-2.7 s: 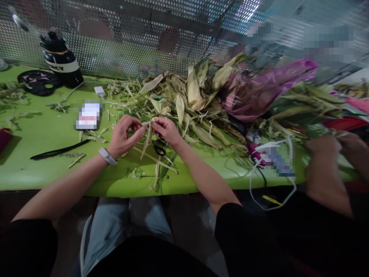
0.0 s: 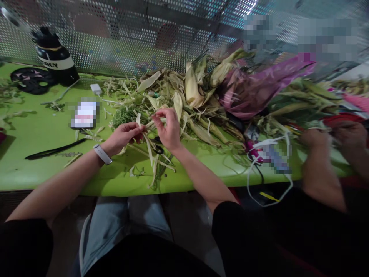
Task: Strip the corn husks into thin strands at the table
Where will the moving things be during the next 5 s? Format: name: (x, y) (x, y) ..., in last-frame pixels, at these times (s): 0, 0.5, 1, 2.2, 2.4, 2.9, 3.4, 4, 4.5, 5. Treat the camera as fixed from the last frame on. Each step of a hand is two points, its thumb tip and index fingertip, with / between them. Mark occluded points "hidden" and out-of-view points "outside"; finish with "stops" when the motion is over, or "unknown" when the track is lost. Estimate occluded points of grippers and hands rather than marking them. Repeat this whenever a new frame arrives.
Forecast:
left hand: (146, 129)/(142, 135) (139, 121)/(137, 126) (144, 127)/(140, 132) (142, 127)/(140, 130) (144, 129)/(141, 133) (146, 128)/(144, 132) (142, 125)/(142, 129) (146, 129)/(138, 139) (148, 132)/(148, 140) (142, 124)/(144, 130)
right hand: (152, 118)/(155, 119) (140, 132)/(146, 132) (144, 133)/(145, 134) (145, 126)/(144, 127) (146, 127)/(145, 129) (148, 125)/(146, 125) (148, 123)/(147, 129) (150, 120)/(148, 123) (161, 110)/(155, 115) (170, 103)/(165, 106)

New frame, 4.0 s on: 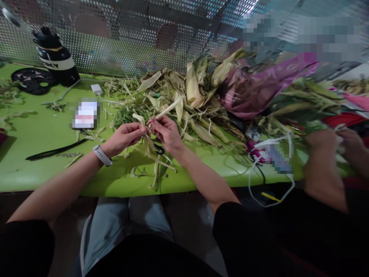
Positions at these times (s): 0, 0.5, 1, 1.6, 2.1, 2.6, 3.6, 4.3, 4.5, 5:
knotted pale corn husk strips: (147, 128) (149, 129) (143, 124) (142, 122) (147, 129) (140, 123) (135, 118) (140, 121) (138, 120) (135, 119)
left hand: (147, 130)/(140, 139) (150, 132)/(149, 140) (144, 124)/(145, 131) (142, 122)/(141, 128) (147, 128)/(143, 137) (142, 121)/(142, 121) (136, 119)/(135, 118) (141, 123)/(140, 122) (139, 122)/(138, 121) (137, 122)/(137, 120)
right hand: (151, 120)/(150, 123) (163, 110)/(156, 115) (171, 103)/(166, 106) (149, 122)/(149, 125) (157, 111)/(153, 118) (145, 127)/(151, 131) (132, 141)/(139, 143) (148, 124)/(149, 124) (134, 139)/(140, 138) (140, 131)/(141, 133)

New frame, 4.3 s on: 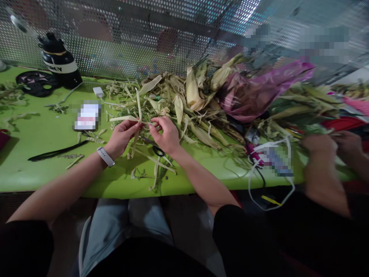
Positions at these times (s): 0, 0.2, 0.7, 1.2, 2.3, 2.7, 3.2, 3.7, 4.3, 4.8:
left hand: (142, 125)/(141, 124) (140, 124)/(139, 123) (138, 125)/(138, 122) (139, 126)/(141, 124) (140, 126)/(140, 127) (139, 129)/(140, 129) (143, 130)/(144, 124) (145, 129)/(142, 129) (141, 132)/(139, 128) (145, 132)/(141, 127)
right hand: (149, 127)/(149, 126) (135, 140)/(140, 140) (141, 133)/(142, 136) (142, 133)/(143, 134) (144, 130)/(145, 132) (143, 131)/(146, 129) (145, 131)/(148, 128) (147, 128)/(150, 125) (144, 133)/(143, 133) (147, 128)/(149, 131)

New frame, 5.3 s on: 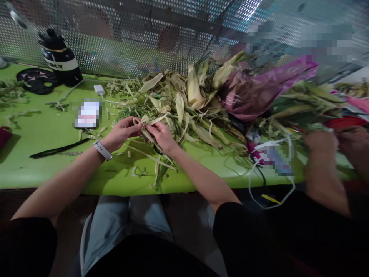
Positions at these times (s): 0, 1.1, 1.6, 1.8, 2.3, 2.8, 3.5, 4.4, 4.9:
right hand: (145, 125)/(146, 128) (145, 131)/(146, 134) (143, 130)/(144, 133) (141, 136)/(143, 137) (141, 139)/(144, 139) (146, 132)/(144, 133) (147, 128)/(148, 131) (146, 133)/(140, 130) (156, 118)/(150, 121)

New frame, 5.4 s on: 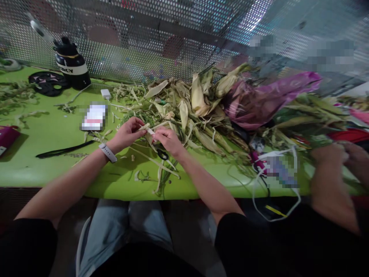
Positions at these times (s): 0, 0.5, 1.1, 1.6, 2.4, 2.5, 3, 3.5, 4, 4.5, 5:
knotted pale corn husk strips: (149, 130) (150, 130) (149, 130) (149, 128) (162, 152) (164, 155) (154, 133) (152, 137) (145, 129) (151, 128) (150, 128)
left hand: (148, 133)/(143, 128) (149, 134)/(144, 128) (150, 135)/(145, 130) (150, 133)/(149, 130) (161, 158)/(154, 162) (162, 163)/(156, 166) (154, 138)/(154, 137) (156, 135)/(154, 141) (152, 132)/(146, 135) (149, 132)/(151, 128) (151, 129)/(152, 125)
right hand: (152, 135)/(153, 143) (152, 134)/(155, 141) (150, 132)/(153, 134) (152, 132)/(155, 128) (156, 126)/(159, 133) (162, 121)/(163, 127) (162, 128)/(164, 132) (162, 123)/(163, 126) (154, 133)/(160, 140) (156, 131)/(154, 129) (150, 132)/(150, 135)

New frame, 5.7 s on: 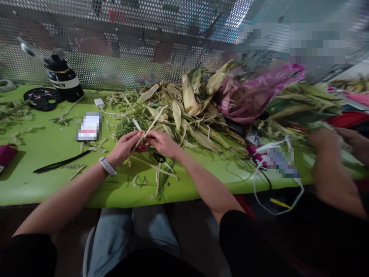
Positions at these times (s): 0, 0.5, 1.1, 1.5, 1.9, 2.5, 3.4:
knotted pale corn husk strips: (143, 135) (147, 141) (149, 145) (153, 154) (148, 143) (144, 139) (149, 140)
left hand: (144, 135)/(145, 137) (150, 142)/(145, 149) (153, 147)/(145, 158) (157, 155)/(150, 163) (150, 141)/(148, 150) (146, 137)/(145, 143) (154, 147)/(149, 156)
right hand: (146, 140)/(147, 142) (147, 131)/(153, 143) (145, 139)/(143, 140) (144, 137)/(146, 138) (150, 129)/(151, 139) (148, 140)/(155, 149) (144, 138)/(147, 141)

